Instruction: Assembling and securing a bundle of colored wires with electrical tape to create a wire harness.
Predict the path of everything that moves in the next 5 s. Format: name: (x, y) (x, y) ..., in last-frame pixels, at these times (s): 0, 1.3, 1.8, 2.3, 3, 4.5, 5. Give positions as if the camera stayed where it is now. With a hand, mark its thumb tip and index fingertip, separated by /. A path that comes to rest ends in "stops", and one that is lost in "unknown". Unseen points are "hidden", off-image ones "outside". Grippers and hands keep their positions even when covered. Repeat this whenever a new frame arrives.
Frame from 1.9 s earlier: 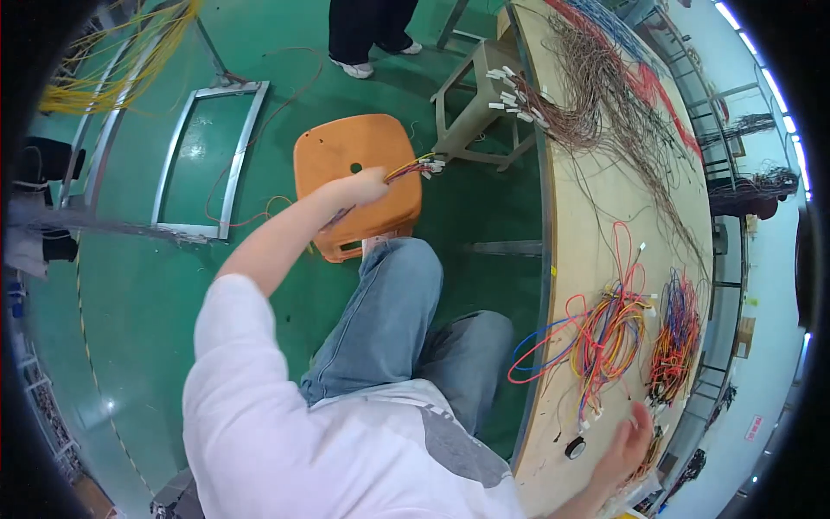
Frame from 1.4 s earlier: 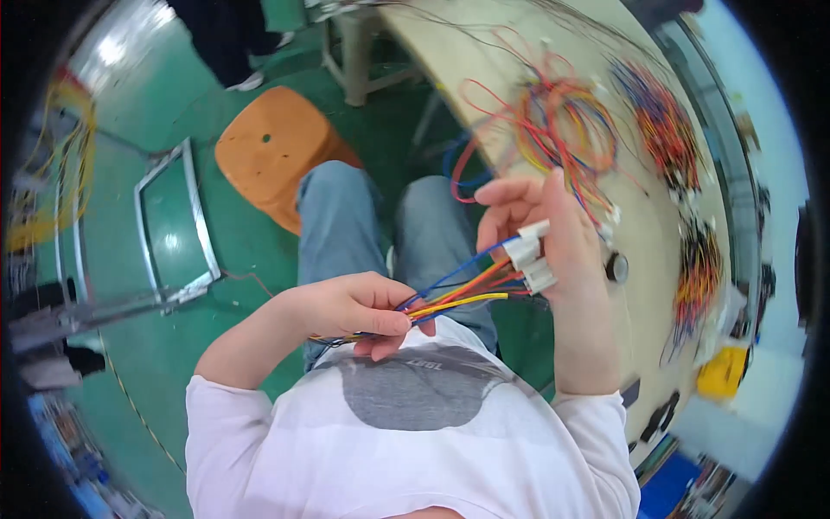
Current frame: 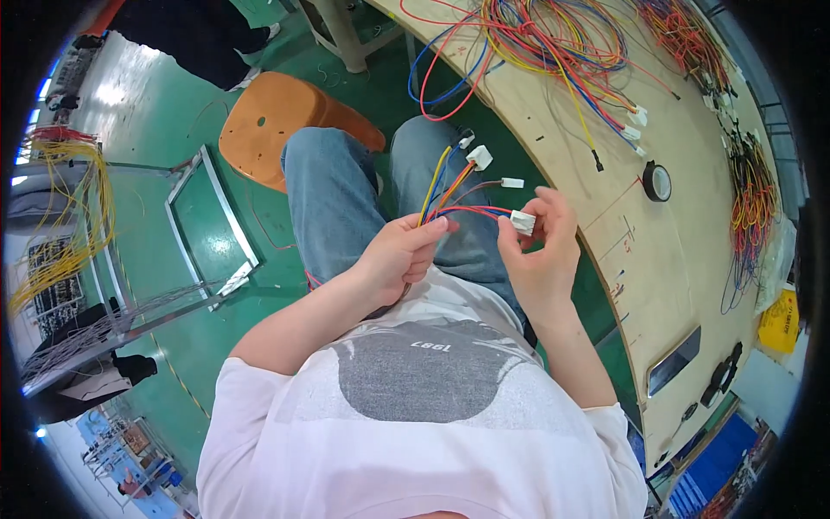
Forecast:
bundle of colored wires with white connectors: (438, 211) (450, 210) (508, 198) (514, 213) (573, 197) (578, 210) (581, 209)
roll of black electrical tape: (656, 182) (656, 182) (656, 182) (656, 182) (656, 182) (617, 246) (616, 245)
left hand: (444, 224)/(454, 230) (482, 178)/(484, 197) (503, 178)/(498, 177) (507, 192)/(504, 178) (572, 222)/(570, 213) (589, 191)/(584, 184) (593, 185)/(586, 181)
right hand: (510, 224)/(539, 189) (524, 206)/(512, 182) (630, 181)/(630, 163) (625, 182)/(626, 168) (593, 195)/(602, 172) (611, 222)/(606, 228) (609, 214)/(606, 230)

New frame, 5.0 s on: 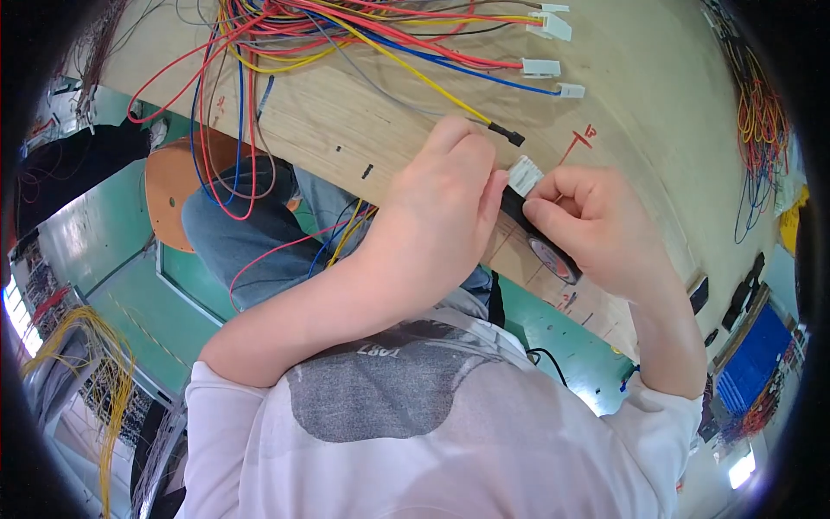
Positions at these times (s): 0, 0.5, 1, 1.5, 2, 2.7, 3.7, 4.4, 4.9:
bundle of colored wires with white connectors: (488, 221) (491, 219) (493, 218) (492, 217) (490, 215) (492, 201) (418, 244) (386, 215) (351, 225)
roll of black electrical tape: (552, 256) (554, 255) (554, 254) (552, 252) (550, 250) (548, 246) (486, 262) hidden hidden
left hand: (499, 178)/(484, 180) (497, 180)/(484, 166) (498, 174)/(485, 167) (500, 165)/(486, 168) (491, 162)/(482, 169) (493, 156)/(483, 167) (436, 200)/(428, 216) (368, 158)/(378, 175) (303, 173)/(328, 172)
right hand: (538, 208)/(539, 227) (535, 209)/(534, 227) (536, 202)/(537, 222) (536, 200)/(538, 217) (535, 197)/(536, 214) (535, 191)/(531, 203) (498, 235)/(496, 236) (434, 164)/(390, 129) (378, 163)/(317, 160)

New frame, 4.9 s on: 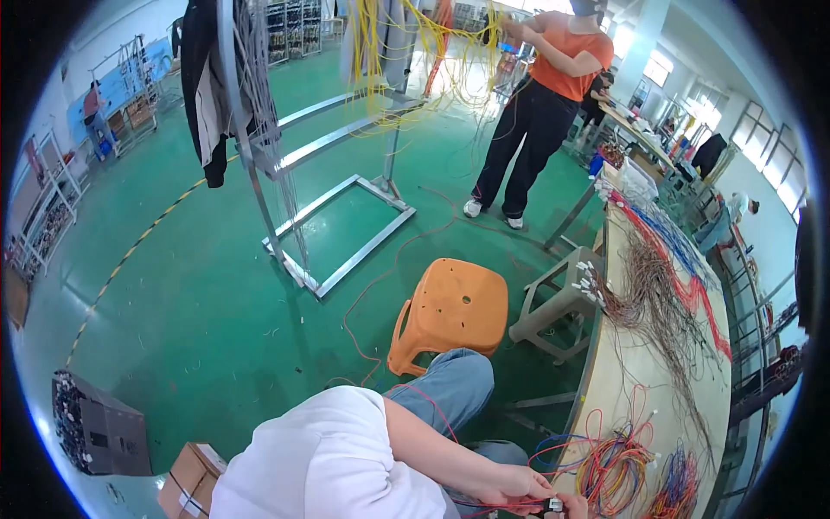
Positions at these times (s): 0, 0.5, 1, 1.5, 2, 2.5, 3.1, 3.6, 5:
bundle of colored wires with white connectors: (519, 505) (502, 502) (496, 503) (512, 494) (510, 498) (502, 499) (497, 488) (523, 477) (525, 477)
roll of black electrical tape: hidden hidden (534, 482) (552, 467) (555, 471) (550, 479) (518, 500) (496, 515) (524, 499)
left hand: (559, 494)/(554, 500) (549, 486)/outside (549, 491)/(538, 497) (575, 471)/(546, 483) (584, 479)/(545, 492) (569, 500)/(539, 492) outside/(536, 493) outside/(514, 502) (506, 498)/(520, 494)
right hand: (554, 514)/(561, 498) (546, 513)/(558, 496) (531, 514)/(542, 506) outside/(532, 517) outside outside (521, 510)/(524, 508) (536, 492)/(528, 495) (550, 488)/(547, 489)

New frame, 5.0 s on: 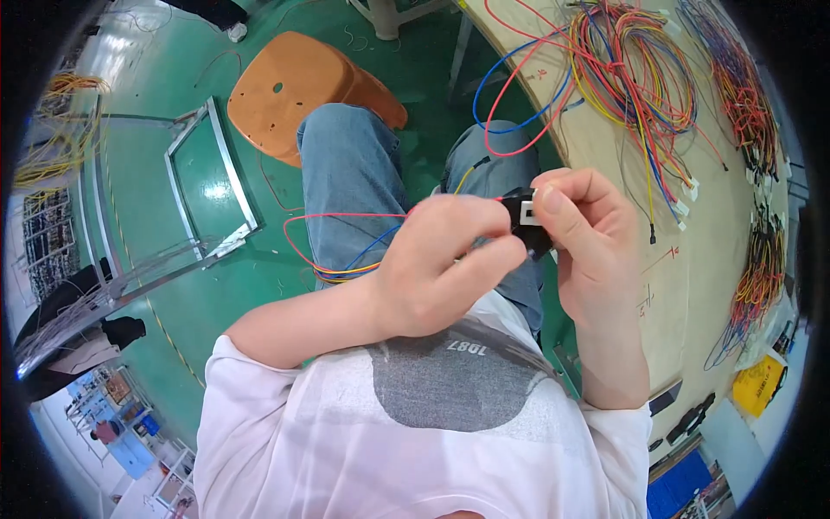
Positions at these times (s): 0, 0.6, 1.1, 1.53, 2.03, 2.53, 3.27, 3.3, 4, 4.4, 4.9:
bundle of colored wires with white connectors: (493, 208) (484, 224) (471, 255) (493, 257) (491, 201) (475, 240) (482, 233) (483, 230) (493, 217) (488, 243) (499, 209)
roll of black electrical tape: (532, 236) (508, 180) (503, 216) (519, 316) (508, 160) (461, 170) (486, 180) (482, 176) (514, 188) (496, 200) (477, 169)
left hand: (508, 254)/(512, 243) (525, 233)/(513, 182) (521, 277)/(525, 189) (532, 276)/(526, 260) (521, 218)/(505, 148) (485, 211)/(502, 184) (497, 178)/(499, 205) (492, 177)/(497, 197) (535, 241)/(529, 165) (502, 199)/(522, 171) (520, 216)/(510, 180)
right hand: (550, 195)/(551, 192) (546, 214)/(554, 201) (556, 230)/(560, 228) (553, 245)/(565, 225) (557, 181)/(559, 178) (530, 242)/(548, 226) (521, 210)/(531, 210) (525, 212)/(535, 213) (526, 197)/(545, 189) (556, 182)/(567, 165) (535, 180)/(543, 180)

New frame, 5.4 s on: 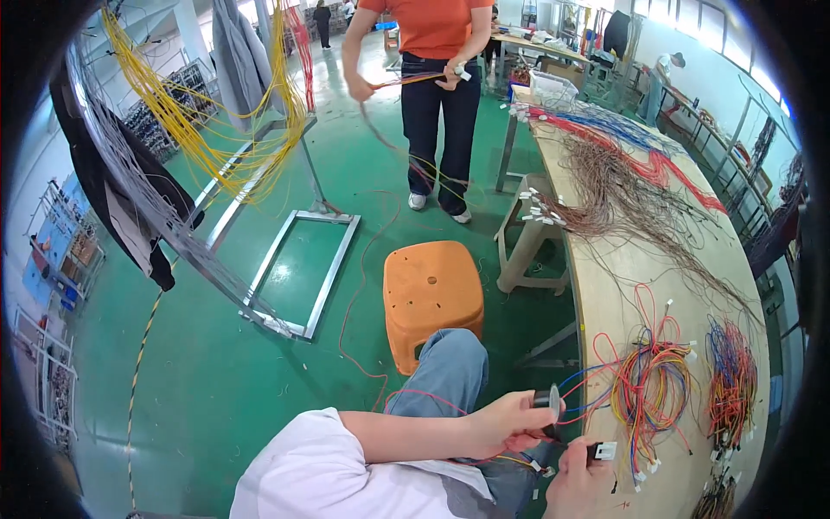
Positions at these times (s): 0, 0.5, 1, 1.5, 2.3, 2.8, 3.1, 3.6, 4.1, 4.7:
roll of black electrical tape: (547, 404) (557, 422) (541, 463) (550, 412) (536, 411) (550, 414) (554, 443) (528, 403) (541, 407) (538, 422)
left hand: (551, 425)/(556, 416) (561, 444)/(570, 416) (557, 452)/(553, 447) (558, 408)/(555, 420) (540, 432)/(556, 419) (556, 431)/(559, 424) (528, 468)/(560, 428) (535, 422)/(550, 406) (545, 420)/(550, 420) (543, 453)/(549, 419)
right hand: (578, 439)/(582, 435) (581, 440)/(583, 445) (586, 437)/(586, 440) (572, 441)/(574, 449) (596, 455)/(595, 461) (607, 446)/(596, 458) (615, 449)/(610, 457) (611, 445)/(607, 452) stops

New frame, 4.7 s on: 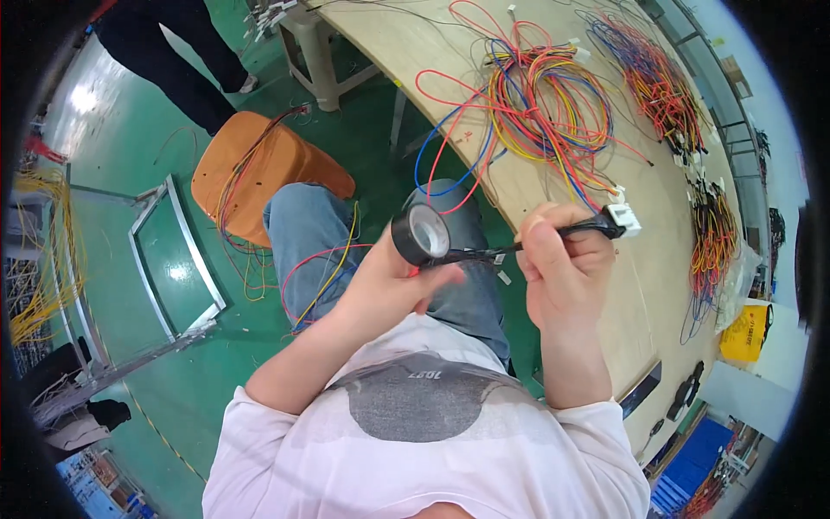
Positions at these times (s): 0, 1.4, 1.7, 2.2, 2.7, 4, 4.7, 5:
bundle of colored wires with white connectors: (451, 257) (436, 261) (435, 302) (413, 258) (377, 336) (336, 294) (296, 319) (310, 311)
roll of black electrical tape: (421, 235) (438, 237) (400, 331) (432, 286) hidden hidden (339, 274) (349, 260)
left hand: (456, 271)/(435, 219) (458, 267)/(437, 215) (418, 351)/(428, 275) (417, 273)/(422, 262) (389, 348)/(387, 349) (336, 217)/(336, 222) (242, 250)/(286, 237) (282, 290)/(286, 239)
right hand: (539, 223)/(538, 233) (556, 241)/(559, 251) (557, 204)/(556, 214) (419, 292)/(419, 254) (419, 360)/(425, 362) (418, 254)/(418, 249) (314, 292)/(316, 270) (324, 285)/(328, 263)

